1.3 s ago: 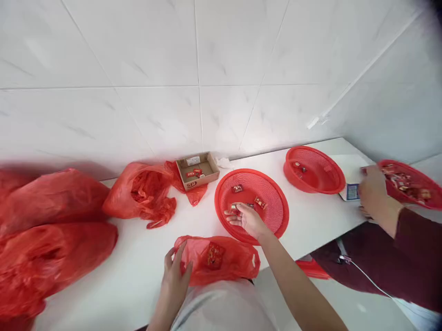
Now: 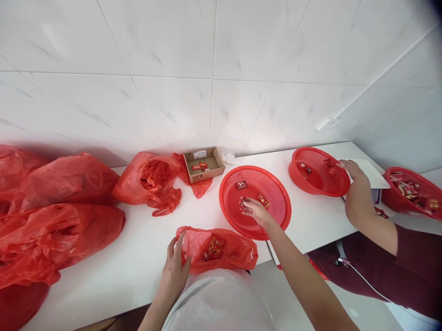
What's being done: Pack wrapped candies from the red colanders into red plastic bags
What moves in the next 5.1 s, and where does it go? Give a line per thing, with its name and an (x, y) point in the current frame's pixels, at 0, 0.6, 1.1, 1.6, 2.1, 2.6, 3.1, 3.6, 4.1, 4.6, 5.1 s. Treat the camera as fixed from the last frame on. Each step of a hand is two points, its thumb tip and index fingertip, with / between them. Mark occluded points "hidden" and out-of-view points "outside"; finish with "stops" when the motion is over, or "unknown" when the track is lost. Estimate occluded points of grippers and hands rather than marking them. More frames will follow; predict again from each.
red plastic bag: (218, 250) (215, 254) (218, 252) (217, 251) (217, 252) (217, 253) (214, 254) (216, 249) (215, 251) (209, 257) (209, 261)
dark red wrapped candy: (244, 203) (227, 226) (195, 244) (195, 244) (195, 244) (195, 244) (195, 244) (195, 244) (195, 244) hidden hidden
red and gold wrapped candy: (263, 200) (263, 200) (263, 200) (257, 200) (251, 206) (243, 208) (204, 252) (204, 252) (204, 252) hidden hidden
dark red and white wrapped candy: (241, 185) (241, 185) (241, 185) (241, 185) (241, 185) (241, 185) (241, 185) (239, 187) (237, 195) (199, 252) hidden
left hand: (187, 254)/(183, 233) (188, 257)/(184, 234) (186, 259)/(183, 234) (186, 255)/(184, 232) (187, 257)/(183, 233) (186, 257)/(183, 234) (185, 261)/(183, 235) (180, 265)/(182, 235) (182, 252)/(177, 237) (180, 256)/(175, 240) (170, 274)/(171, 274)
right hand: (244, 202)/(240, 200) (229, 229)/(223, 224) (250, 207)/(248, 203) (254, 204)/(257, 200) (247, 203)/(250, 200) (255, 197)/(238, 199) (214, 235)/(210, 227) (240, 191)/(239, 183) (237, 199)/(235, 199) (213, 246)/(208, 242) (242, 251)/(241, 247)

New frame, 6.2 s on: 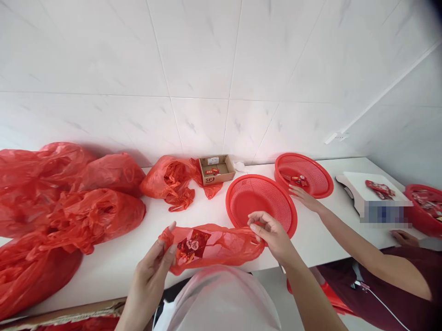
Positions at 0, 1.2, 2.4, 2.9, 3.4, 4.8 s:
red plastic bag: (213, 247) (211, 245) (187, 253) (186, 253) (198, 260) (212, 252)
left hand: (175, 244)/(175, 228) (180, 247)/(182, 233) (152, 254)/(154, 256) (145, 249)/(148, 258) (202, 256)/(207, 261) (200, 241)/(209, 231)
right hand: (251, 222)/(248, 217) (225, 232)/(223, 239) (214, 232)/(217, 224) (224, 236)/(221, 232) (192, 266)/(186, 247) (216, 227)/(218, 240)

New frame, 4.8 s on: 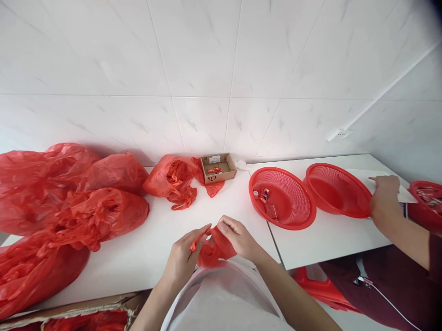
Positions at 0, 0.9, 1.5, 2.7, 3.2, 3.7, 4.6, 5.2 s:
red plastic bag: (215, 248) (215, 247) (231, 238) (217, 257) (219, 257) (229, 212) outside outside
left hand: (203, 238)/(212, 228) (202, 250)/(215, 242) (208, 244)/(215, 231) (202, 223)/(208, 212) (203, 225)/(214, 216) (177, 242)/(183, 263) outside unknown
right hand: (219, 224)/(221, 236) (229, 214)/(228, 220) (238, 204)/(240, 216) (215, 228)/(222, 232) (212, 221)/(214, 229) (251, 187)/(252, 197) (201, 237)/(201, 238) (209, 239)/(210, 241)

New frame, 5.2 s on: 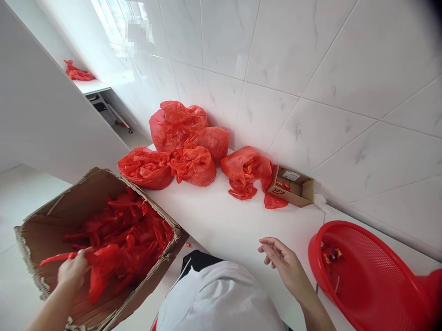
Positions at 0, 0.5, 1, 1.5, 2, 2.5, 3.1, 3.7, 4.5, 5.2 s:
red plastic bag: (127, 239) (118, 245) (118, 245) hidden hidden hidden hidden hidden hidden hidden
red plastic bag: (242, 189) (242, 189) (242, 189) (242, 189) (251, 204) (277, 227) (277, 240) (269, 245) (268, 253) (289, 247)
right hand: (266, 244)/(260, 244) (265, 246)/(259, 246) (260, 246)/(255, 247) (266, 249)/(260, 249) (267, 246)/(262, 243) (281, 231)/(276, 237) (282, 238)/(287, 245) (293, 262)/(286, 248) (300, 271)/(294, 244) (329, 264)/(345, 267)

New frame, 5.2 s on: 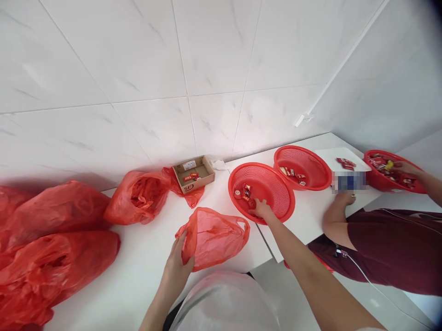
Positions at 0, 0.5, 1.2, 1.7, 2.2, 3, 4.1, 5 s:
red plastic bag: (214, 238) (219, 242) (222, 249) (222, 247) (221, 246) (219, 247) stops
red and yellow candy packet: (253, 204) (254, 197) (224, 248) (223, 244) stops
small dark red candy: hidden hidden (258, 216) (257, 212) (255, 208) (202, 263) stops
red candy with round white end: (238, 193) (238, 193) (238, 193) (238, 193) (238, 193) (238, 193) (233, 208) (207, 242)
left hand: (189, 255)/(186, 231) (196, 259)/(192, 231) (203, 258)/(192, 234) (201, 263)/(193, 236) (199, 259)/(190, 236) (196, 260)/(187, 238) (193, 257)/(182, 239) (189, 261)/(185, 239)
right hand: (248, 207)/(254, 197) (260, 195)/(253, 193) (225, 249)/(222, 244) unknown

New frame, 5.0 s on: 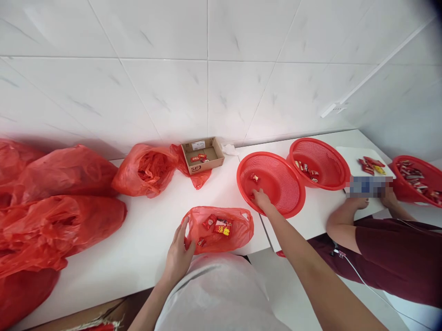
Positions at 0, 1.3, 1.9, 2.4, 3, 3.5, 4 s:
red plastic bag: (219, 230) (210, 232) (217, 230) (218, 230) (215, 235) (214, 237) (197, 245)
red and orange wrapped candy: (253, 194) (224, 221) (204, 232) (204, 232) (204, 232) hidden hidden
red and white wrapped candy: (255, 178) (255, 178) (254, 179) (253, 180) (226, 212) hidden hidden
left hand: (191, 238)/(188, 217) (190, 241)/(185, 219) (189, 239)/(184, 219) (192, 231)/(181, 217) (190, 234)/(183, 222) (179, 245)/(182, 249) (147, 241)/(151, 238)
right hand: (250, 191)/(250, 189) (229, 202)/(216, 202) (252, 179)/(250, 176) (250, 182)/(250, 179) (231, 209)/(226, 212) (244, 228)/(242, 217) (255, 204)/(252, 197)

